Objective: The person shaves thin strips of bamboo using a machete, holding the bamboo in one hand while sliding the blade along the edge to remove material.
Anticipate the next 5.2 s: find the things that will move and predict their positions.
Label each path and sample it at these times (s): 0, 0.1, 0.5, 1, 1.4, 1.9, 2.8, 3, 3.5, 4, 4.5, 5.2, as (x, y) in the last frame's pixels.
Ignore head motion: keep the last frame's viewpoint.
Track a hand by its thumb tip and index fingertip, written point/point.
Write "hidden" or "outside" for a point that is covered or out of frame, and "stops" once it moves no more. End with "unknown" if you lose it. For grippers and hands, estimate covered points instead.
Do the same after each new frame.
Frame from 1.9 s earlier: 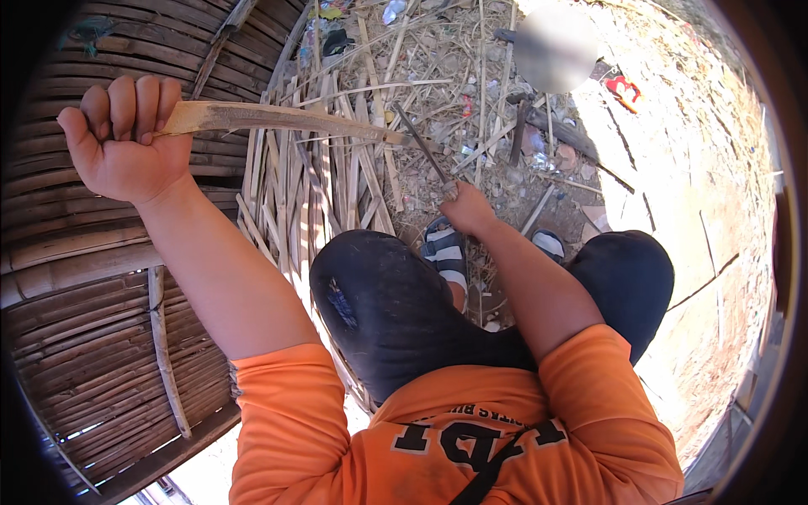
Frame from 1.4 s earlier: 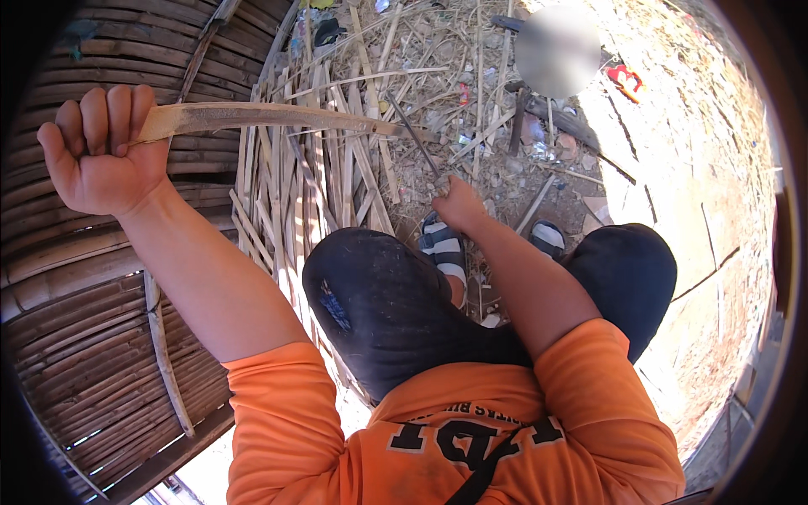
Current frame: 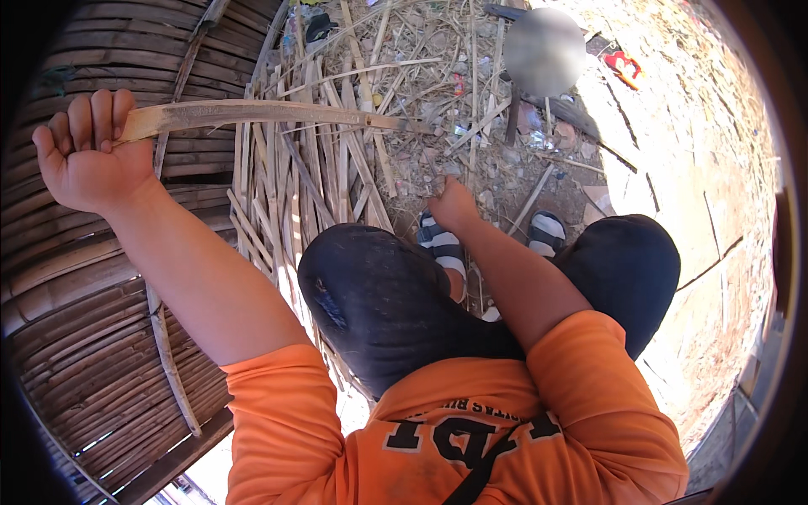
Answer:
machete with wooden handle: (425, 154) (437, 150) (398, 140) (387, 90) (397, 76) (520, 27) (410, 37) (396, 37) (398, 100) (383, 127) (302, 147) (310, 140)
shaved flat bamboo strip: (265, 111) (263, 111) (265, 112) (259, 124) (272, 120) (242, 153) (282, 114) (271, 119) (281, 117) (243, 148) (228, 167) (221, 163)
left hand: (54, 112)/(73, 148) (49, 128)/(69, 160) (51, 116)/(73, 139) (43, 170)/(59, 149) unknown
right hand: (432, 197)/(444, 183) (442, 190)/(453, 177) (416, 196)/(426, 179) (410, 163)/(420, 148) (430, 159)/(436, 140) (494, 84)/(497, 76) (433, 121)/(441, 104) (423, 124)/(432, 104) (434, 175)/(444, 154) (417, 183)/(429, 167) (373, 196)/(378, 171) (374, 199)/(382, 177)

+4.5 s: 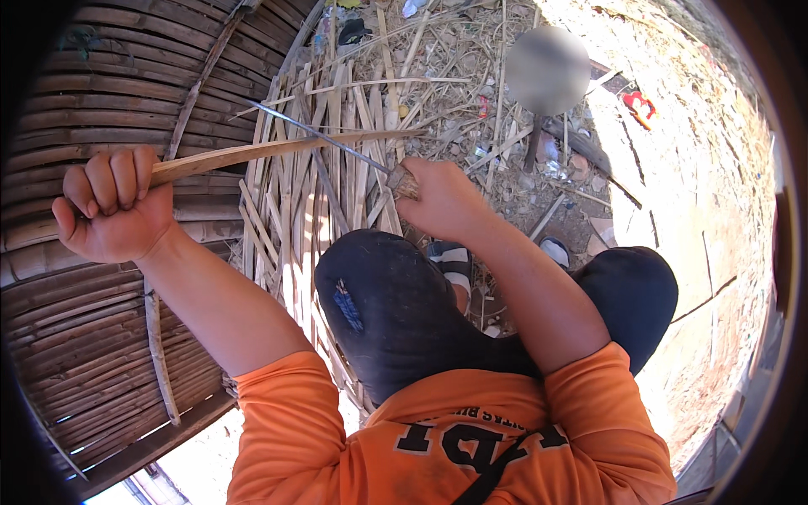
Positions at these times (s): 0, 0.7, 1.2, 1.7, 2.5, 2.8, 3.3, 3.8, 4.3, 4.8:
machete with wooden handle: (338, 144) (350, 138) (341, 137) (362, 133) (357, 125) (343, 130) (340, 131) (338, 93) (336, 80) (333, 81)
shaved flat bamboo strip: (271, 149) (274, 141) (285, 143) (281, 131) (284, 129) (293, 135) (286, 126) (283, 117) (263, 126) (255, 126)
left hand: (56, 212)/(89, 216) (52, 176)/(87, 189) (51, 172)/(88, 189) (45, 149)/(88, 169) (40, 139)/(86, 161) (45, 118)/(79, 168) (56, 80)/(79, 134) (55, 104)/(78, 148) (58, 129)/(79, 164) (57, 120)/(79, 146)
right hand: (403, 203)/(409, 180) (405, 206)/(414, 186) (404, 210)/(413, 189) (419, 205)/(425, 183) (422, 193)/(424, 163) (413, 202)/(419, 177) (410, 201)/(420, 177) (400, 192)/(407, 168) (393, 185)/(401, 153) (391, 187)/(403, 165)

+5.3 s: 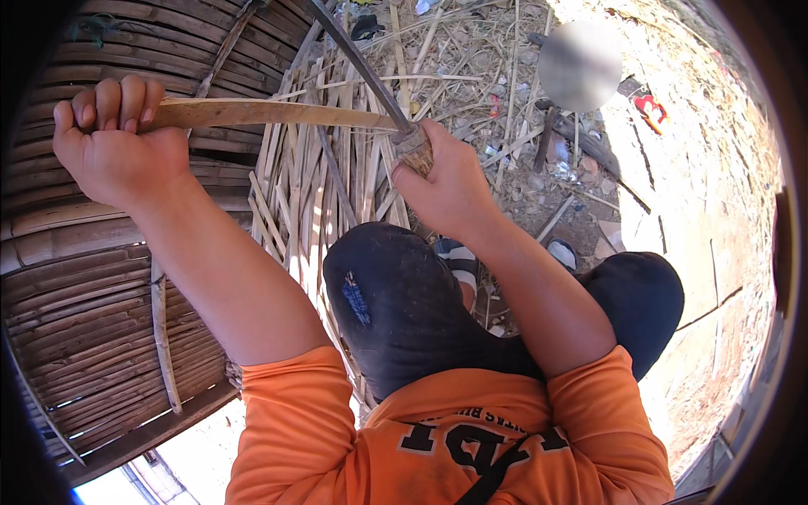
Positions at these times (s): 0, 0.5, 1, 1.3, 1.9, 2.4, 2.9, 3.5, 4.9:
machete with wooden handle: (364, 69) (359, 74) (387, 86) (388, 125) (370, 121) (409, 113) (401, 133) (382, 109) (495, 93)
shaved flat bamboo strip: (271, 112) (282, 104) (306, 94) (302, 118) (294, 123) (314, 112) (307, 128) (289, 142) (294, 316)
left hand: (70, 106)/(92, 120) (76, 80)/(97, 101) (76, 60)/(93, 108) (66, 105)/(86, 154) (68, 116)/(90, 162) (69, 86)/(94, 143) (66, 136)/(88, 179) (69, 176)/(93, 208) outside/(180, 504)
right hand: (401, 176)/(409, 147) (408, 180)/(421, 160) (427, 171)/(431, 151) (434, 188)/(437, 165) (428, 187)/(432, 155) (445, 182)/(454, 161) (439, 191)/(446, 165) (422, 185)/(432, 162) (454, 142)/(455, 146)

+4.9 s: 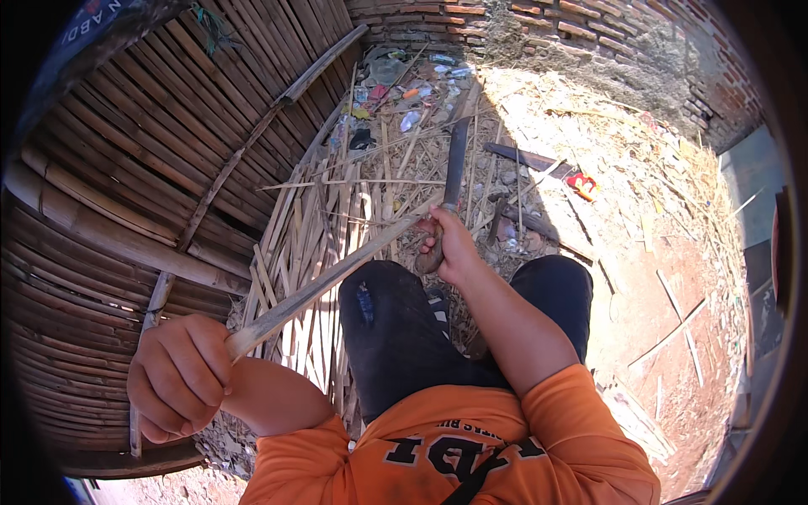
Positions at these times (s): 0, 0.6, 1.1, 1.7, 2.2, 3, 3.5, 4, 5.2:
machete with wooden handle: (454, 177) (528, 160) (514, 137) (420, 261) (432, 215) (427, 222) (430, 225) (423, 258) (447, 199)
shaved flat bamboo strip: (347, 265) (414, 249) (433, 229) (417, 240) (420, 213) (434, 212) (426, 211) (435, 220) (434, 221)
left hand: (157, 432)/(182, 422) (263, 378)/(248, 348) (352, 354)/(329, 333) (364, 374)/(353, 381) (354, 365)/(340, 373) (351, 372)/(335, 377) (338, 383)/(327, 390) (342, 384)/(331, 389) (323, 380)/(305, 381)
right hand: (430, 208)/(430, 213) (473, 192)/(481, 192) (443, 207)/(459, 208) (484, 257)/(484, 243) (497, 229)/(505, 212) (495, 239)/(499, 224) (498, 233)/(502, 218) (490, 245)/(491, 231) (511, 226)/(512, 210)

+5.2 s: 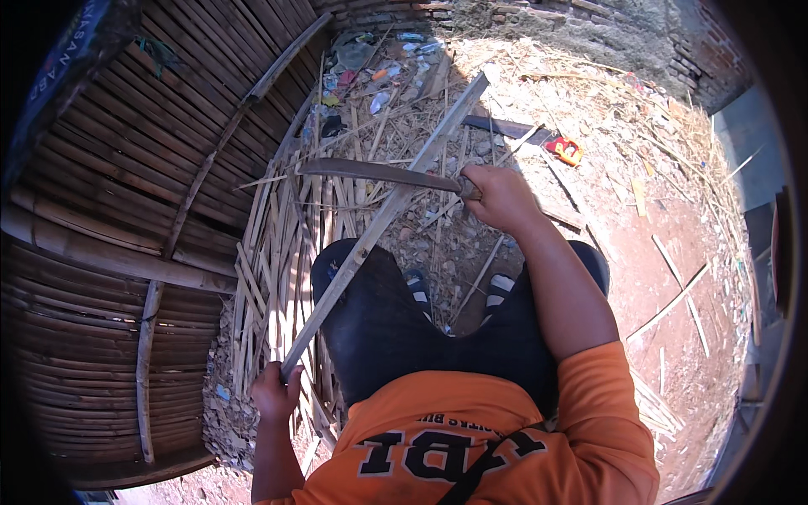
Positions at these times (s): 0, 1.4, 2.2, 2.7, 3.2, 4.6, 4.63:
machete with wooden handle: (398, 175) (438, 124) (420, 133) (378, 217) (390, 192) (532, 75) (535, 82)
shaved flat bamboo strip: (396, 199) (383, 211) (377, 198) (393, 205) (390, 204) (307, 230) (307, 230)
left hand: (299, 369)/(282, 372) (291, 364)/(277, 365) (299, 352)/(286, 353) (301, 346)/(284, 349) (300, 346)/(284, 349) (335, 305)/(322, 289) (338, 301)/(327, 286)
right hand: (471, 197)/(470, 180) (484, 179)/(489, 165) (474, 182)/(476, 168) (459, 211)/(459, 199) (461, 202)/(462, 188) (531, 143)/(542, 146) (533, 147)/(544, 150)

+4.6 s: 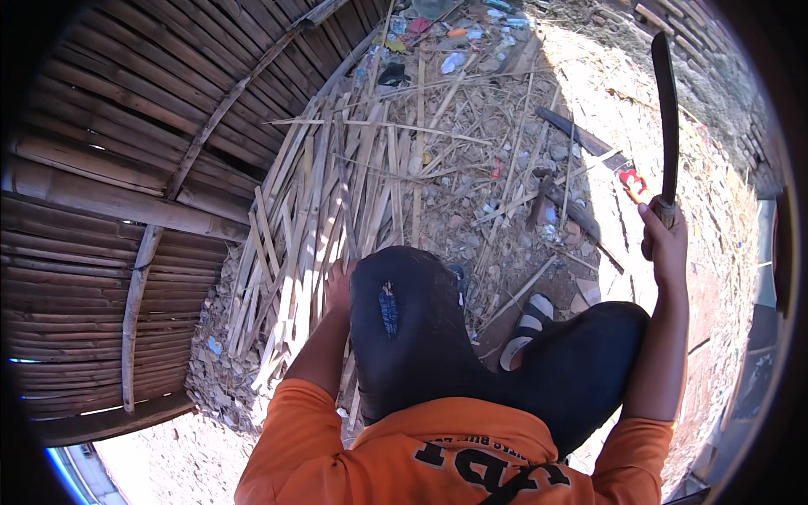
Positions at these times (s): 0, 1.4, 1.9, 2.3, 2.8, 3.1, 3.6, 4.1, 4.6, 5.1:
machete with wooden handle: (669, 139) hidden (641, 152) (650, 158) (651, 157) (646, 151) (640, 150) (640, 152) (633, 149) (632, 146)
shaved flat bamboo strip: (345, 196) (300, 192) (300, 192) (300, 192) (304, 190) (298, 185) (299, 184) (271, 181) stops
wide pale bamboo strip: hidden hidden (347, 218) (347, 218) (349, 217) (335, 215) (337, 215) (312, 207) (320, 215) (313, 212)
thin pale bamboo strip: hidden (331, 193) (338, 197) (338, 197) hidden hidden hidden (314, 178) (307, 203) (308, 196)
left hand: (362, 280)/(352, 260) (307, 267)/(284, 257) (337, 275)/(322, 248) (328, 270)/(319, 243) (319, 265)/(315, 242) (322, 262)/(311, 237) (330, 259)/(328, 235) (291, 246)/(292, 241) (323, 265)/(315, 257) (300, 255)/(302, 251)

